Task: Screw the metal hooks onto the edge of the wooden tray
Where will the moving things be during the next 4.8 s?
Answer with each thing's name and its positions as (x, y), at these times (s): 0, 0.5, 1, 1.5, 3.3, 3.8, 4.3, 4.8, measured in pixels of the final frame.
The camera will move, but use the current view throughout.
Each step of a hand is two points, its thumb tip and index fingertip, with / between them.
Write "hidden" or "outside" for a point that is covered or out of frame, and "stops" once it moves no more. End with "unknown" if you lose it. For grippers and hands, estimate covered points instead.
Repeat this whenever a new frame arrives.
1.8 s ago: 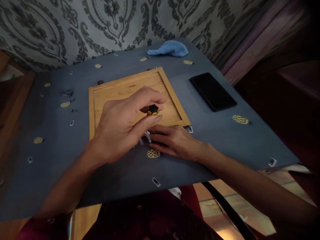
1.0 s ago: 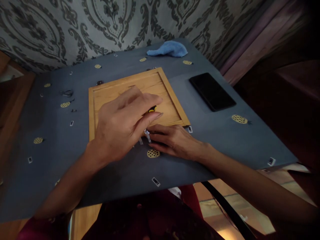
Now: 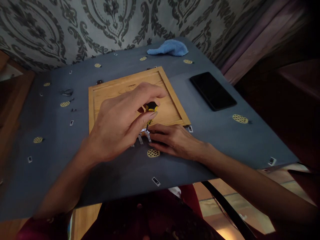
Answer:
yellow and black screwdriver: (150, 111) (138, 103) (151, 110) (151, 110) (131, 141) (149, 167) (150, 175) (132, 158)
left hand: (153, 111)/(163, 98) (142, 99)/(151, 83) (154, 110)/(164, 98) (155, 111)/(162, 99) (125, 109)/(153, 117) (161, 169)/(155, 170) (149, 179)/(153, 174) (140, 151)/(148, 142)

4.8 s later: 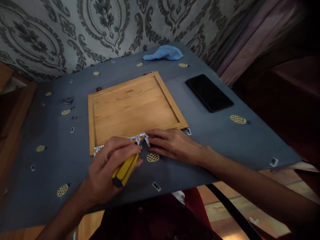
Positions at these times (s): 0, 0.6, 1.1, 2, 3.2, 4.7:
yellow and black screwdriver: (129, 165) (126, 133) (128, 134) (127, 137) (112, 126) (116, 130)
left hand: (137, 158)/(143, 149) (132, 136)/(135, 129) (134, 136)/(139, 130) (134, 139)/(136, 131) (116, 128)/(113, 119) (143, 150)/(139, 137)

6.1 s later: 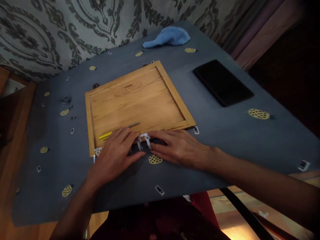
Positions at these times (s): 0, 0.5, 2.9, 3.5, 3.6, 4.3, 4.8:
left hand: (144, 151)/(140, 139) (145, 151)/(141, 138) (74, 112)/(70, 108) (81, 120)/(78, 116) (82, 121)/(78, 116) (81, 118)/(83, 116) (147, 135)/(148, 134)
right hand: (153, 149)/(150, 146) (153, 149)/(152, 147) (160, 144)/(145, 144) (154, 148)/(146, 148) stops

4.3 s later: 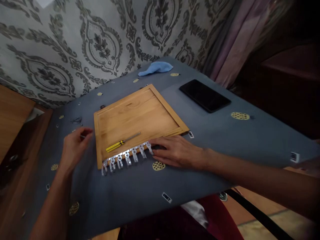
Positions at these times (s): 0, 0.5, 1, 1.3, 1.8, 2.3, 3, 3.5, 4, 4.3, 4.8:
yellow and black screwdriver: (121, 143) (121, 143) (121, 143) (121, 143) (121, 143) (121, 143) (121, 143) (121, 143) (120, 144) (117, 138) (127, 134)
left hand: (92, 133)/(93, 131) (148, 142)/(149, 142) (150, 143)/(150, 143) (150, 142)/(150, 142) (153, 142)/(152, 142) (153, 142)/(152, 142) (152, 142)/(148, 144) (117, 139)/(115, 138) (113, 150)/(111, 151) (108, 141)/(105, 140) (120, 126)/(120, 122)

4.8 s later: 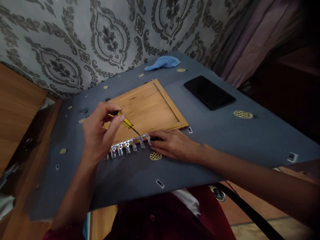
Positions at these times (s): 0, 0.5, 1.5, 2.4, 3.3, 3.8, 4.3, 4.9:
yellow and black screwdriver: (127, 122) (133, 124) (133, 127) (131, 127) (136, 119) stops
left hand: (121, 115)/(121, 111) (128, 117)/(128, 112) (127, 122)/(129, 116) (135, 129)/(133, 121) (141, 122)/(139, 105) (142, 120)/(145, 107) (143, 121)/(145, 109) (142, 122)/(144, 109)

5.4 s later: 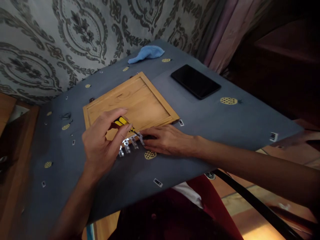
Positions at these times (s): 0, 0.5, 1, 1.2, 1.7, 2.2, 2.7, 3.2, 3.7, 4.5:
left hand: (129, 125)/(129, 109) (131, 126)/(133, 110) (121, 123)/(121, 104) (125, 124)/(126, 106) (130, 126)/(129, 109) (130, 127)/(133, 112) (130, 128)/(133, 113) (128, 124)/(132, 107) (128, 124)/(134, 108) (129, 128)/(134, 109)
right hand: (146, 145)/(145, 143) (146, 145)/(145, 143) (146, 145)/(146, 143) (146, 145)/(146, 144) (146, 145)/(146, 143) (147, 147)/(142, 144) (146, 147)/(144, 144) (147, 143)/(145, 143) (145, 143)/(141, 139) (145, 143)/(141, 139)

